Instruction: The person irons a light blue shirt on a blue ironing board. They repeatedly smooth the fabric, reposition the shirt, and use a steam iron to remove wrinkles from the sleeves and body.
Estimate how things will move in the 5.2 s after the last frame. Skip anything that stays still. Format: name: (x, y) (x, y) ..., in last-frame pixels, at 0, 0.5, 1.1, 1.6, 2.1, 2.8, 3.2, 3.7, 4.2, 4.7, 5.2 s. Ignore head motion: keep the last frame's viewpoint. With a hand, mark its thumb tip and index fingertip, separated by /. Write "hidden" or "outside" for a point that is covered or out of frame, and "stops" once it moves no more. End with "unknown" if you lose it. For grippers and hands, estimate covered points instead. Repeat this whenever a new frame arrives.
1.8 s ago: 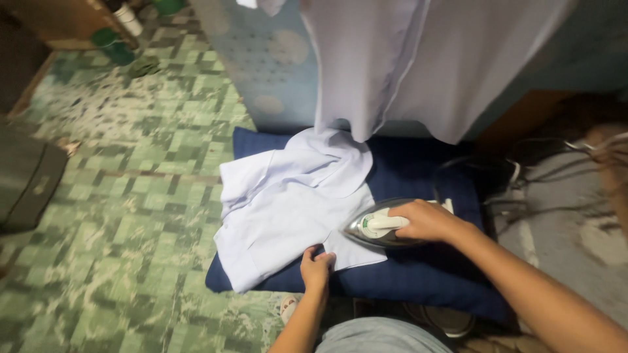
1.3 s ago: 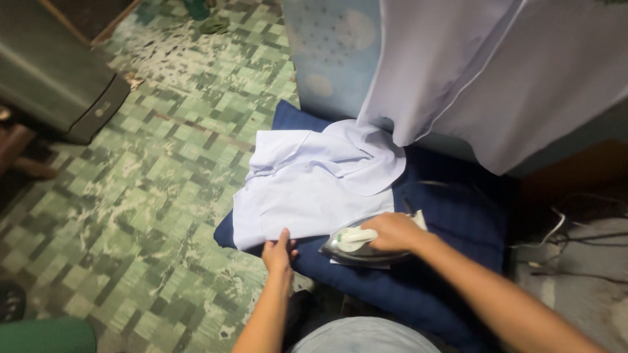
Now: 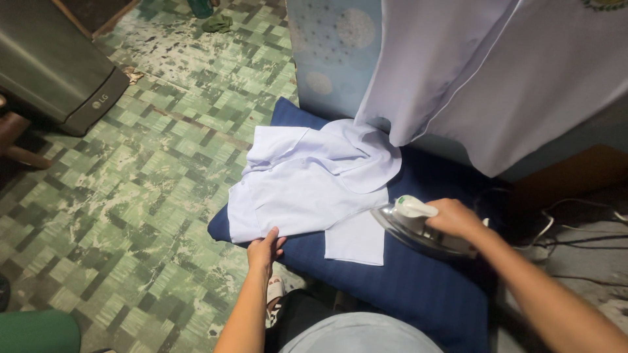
white and steel iron: (424, 226) (356, 246) (377, 240) (408, 251) (486, 192) (495, 197) (489, 196) stops
light blue short-sleeved shirt: (310, 188) (311, 187) (312, 190) (314, 188) (317, 189) (318, 185) (317, 187) (304, 184) (294, 201) (270, 69) (301, 158)
left hand: (275, 230)/(275, 233) (275, 231)/(275, 234) (277, 231)/(277, 235) (278, 231)/(277, 234) (280, 232)/(279, 235) (277, 230)/(279, 235) (300, 244)/(296, 257) (367, 206)/(380, 209) (311, 142)/(313, 136) outside (262, 205)/(269, 201)
right hand: (429, 222)/(419, 213) (359, 245)/(352, 242) (383, 238)/(373, 234) (407, 249)/(395, 241) (502, 197)/(498, 185) (482, 223)/(486, 213) (380, 253)/(397, 251) (345, 260)/(357, 255) (361, 256)/(370, 256) (383, 19)/(391, 11) (403, 213)/(396, 206)

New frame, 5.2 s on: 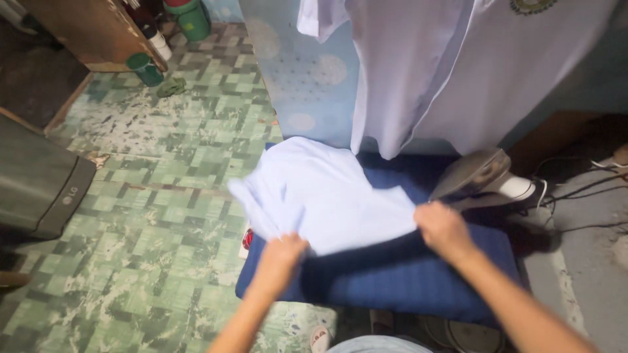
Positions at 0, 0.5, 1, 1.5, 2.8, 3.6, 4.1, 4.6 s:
white and steel iron: (481, 180) (481, 180) (477, 189) (426, 235) (380, 266) (381, 265) (397, 242) (397, 233)
light blue short-sleeved shirt: (316, 199) (320, 225) (315, 226) (317, 225) (312, 225) (314, 225) (314, 218) (314, 225)
left hand: (297, 253)/(302, 248) (340, 301)/(343, 281) (299, 296)/(297, 290) (289, 280)/(299, 282) (311, 290)/(312, 278) (308, 294)/(310, 285) (309, 284)/(310, 277) (302, 278)/(309, 271)
right hand: (424, 221)/(417, 216) (426, 244)/(418, 241) (488, 203)/(487, 197) (433, 220)/(435, 212) (378, 245)/(385, 253) (380, 245)/(387, 251) (396, 223)/(404, 227) (394, 212)/(404, 215)

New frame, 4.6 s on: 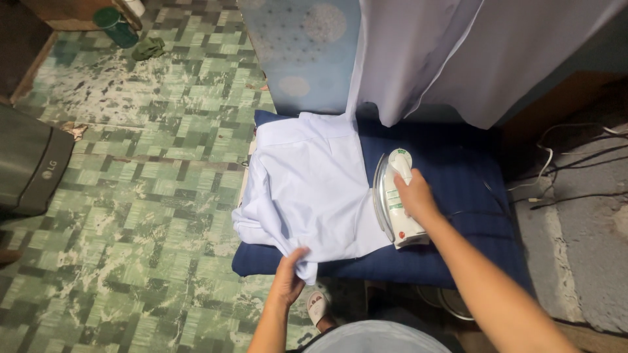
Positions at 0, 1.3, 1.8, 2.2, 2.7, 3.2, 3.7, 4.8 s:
white and steel iron: (400, 199) (387, 257) (387, 259) (389, 257) (389, 253) (388, 258) (388, 259) (397, 245)
left hand: (301, 249)/(308, 241) (267, 250)/(277, 238) (286, 268)/(304, 272) (287, 244)/(308, 243) (284, 237)/(287, 231) (269, 242)/(259, 235) (266, 257)/(259, 257) (255, 193)/(249, 193)
right hand: (395, 176)/(404, 179) (377, 245)/(375, 239) (377, 253)/(371, 243) (378, 250)/(372, 239) (378, 247)/(372, 239) (378, 253)/(373, 245) (379, 251)/(375, 243) (391, 239)/(385, 233)

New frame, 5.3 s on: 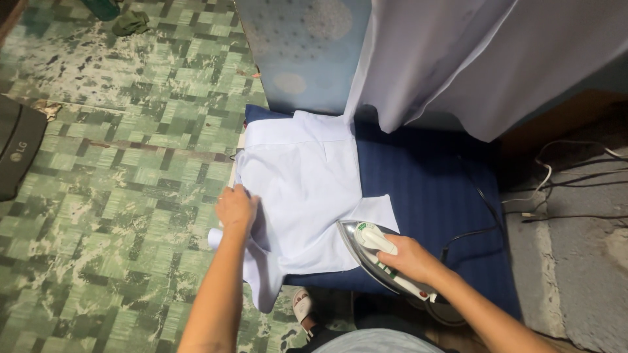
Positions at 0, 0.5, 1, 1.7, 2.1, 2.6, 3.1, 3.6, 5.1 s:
white and steel iron: (386, 258) (383, 259) (371, 254) (362, 255) (338, 246) (333, 256) (322, 261) (342, 255) (331, 239)
left hand: (253, 198)/(240, 192) (250, 185)/(243, 184) (290, 226)/(290, 236) (280, 253)/(287, 247) (277, 264)/(273, 260) (248, 284)/(242, 275) (254, 290)/(254, 281) (244, 292)/(243, 285) (308, 301)/(306, 267)
right hand: (380, 254)/(376, 250) (378, 260)/(373, 249) (364, 252)/(358, 241) (356, 256)/(352, 251) (334, 250)/(330, 245) (334, 263)/(331, 259) (323, 268)/(322, 263) (338, 260)/(337, 254) (323, 231)/(326, 234)

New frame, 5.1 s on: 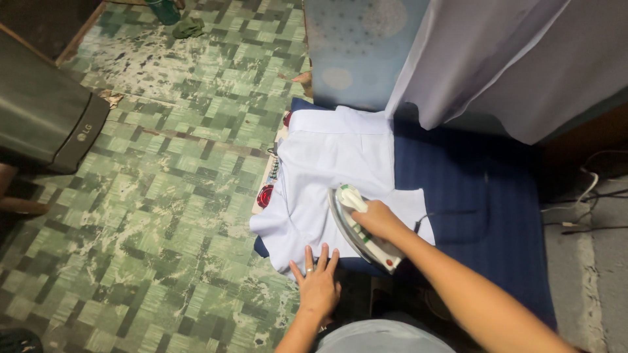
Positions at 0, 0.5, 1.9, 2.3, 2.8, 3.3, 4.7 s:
white and steel iron: (363, 226) (356, 243) (346, 217) (351, 237) (358, 245) (349, 222) (359, 217)
left hand: (335, 284)/(335, 251) (316, 271)/(321, 250) (311, 270)/(317, 250) (312, 269)/(318, 249) (313, 268)/(317, 248) (312, 267)/(317, 249) (343, 286)/(336, 252)
right hand: (357, 217)/(358, 221) (350, 233)/(348, 230) (340, 208)/(340, 207) (346, 226)/(344, 222) (349, 234)/(348, 229) (340, 209)/(341, 210) (350, 206)/(350, 206)

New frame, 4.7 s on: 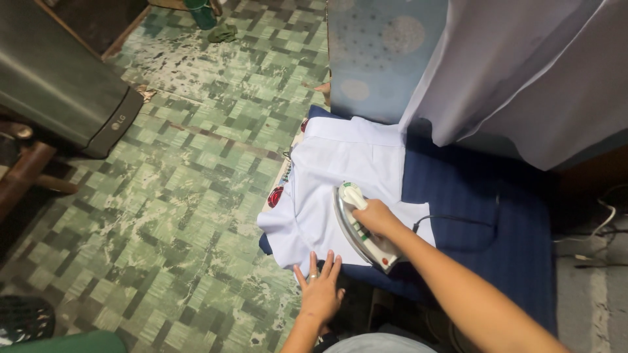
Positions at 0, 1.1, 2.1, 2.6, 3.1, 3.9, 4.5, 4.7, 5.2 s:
white and steel iron: (364, 226) (407, 250) (520, 191) (521, 200) (521, 200) (521, 200) (502, 182) (494, 219) (487, 223)
light blue short-sleeved shirt: (339, 192) (339, 192) (341, 193) (346, 192) (304, 188) (366, 192) (367, 193) (374, 193) (364, 187)
left hand: (342, 292)/(338, 257) (351, 282)/(340, 245) (321, 251)/(322, 251) (321, 239)/(324, 239) (251, 200)/(251, 195) (385, 241)/(384, 245) (364, 217)/(365, 230) (382, 216)/(383, 236) (402, 198)/(405, 176)
right hand: (355, 213)/(356, 213) (405, 236)/(403, 227) (520, 209)/(536, 198) (427, 259)/(457, 236) (343, 259)/(336, 253) (465, 271)/(459, 272) (510, 200)/(512, 199) (496, 215)/(501, 207) (481, 222)/(480, 211)

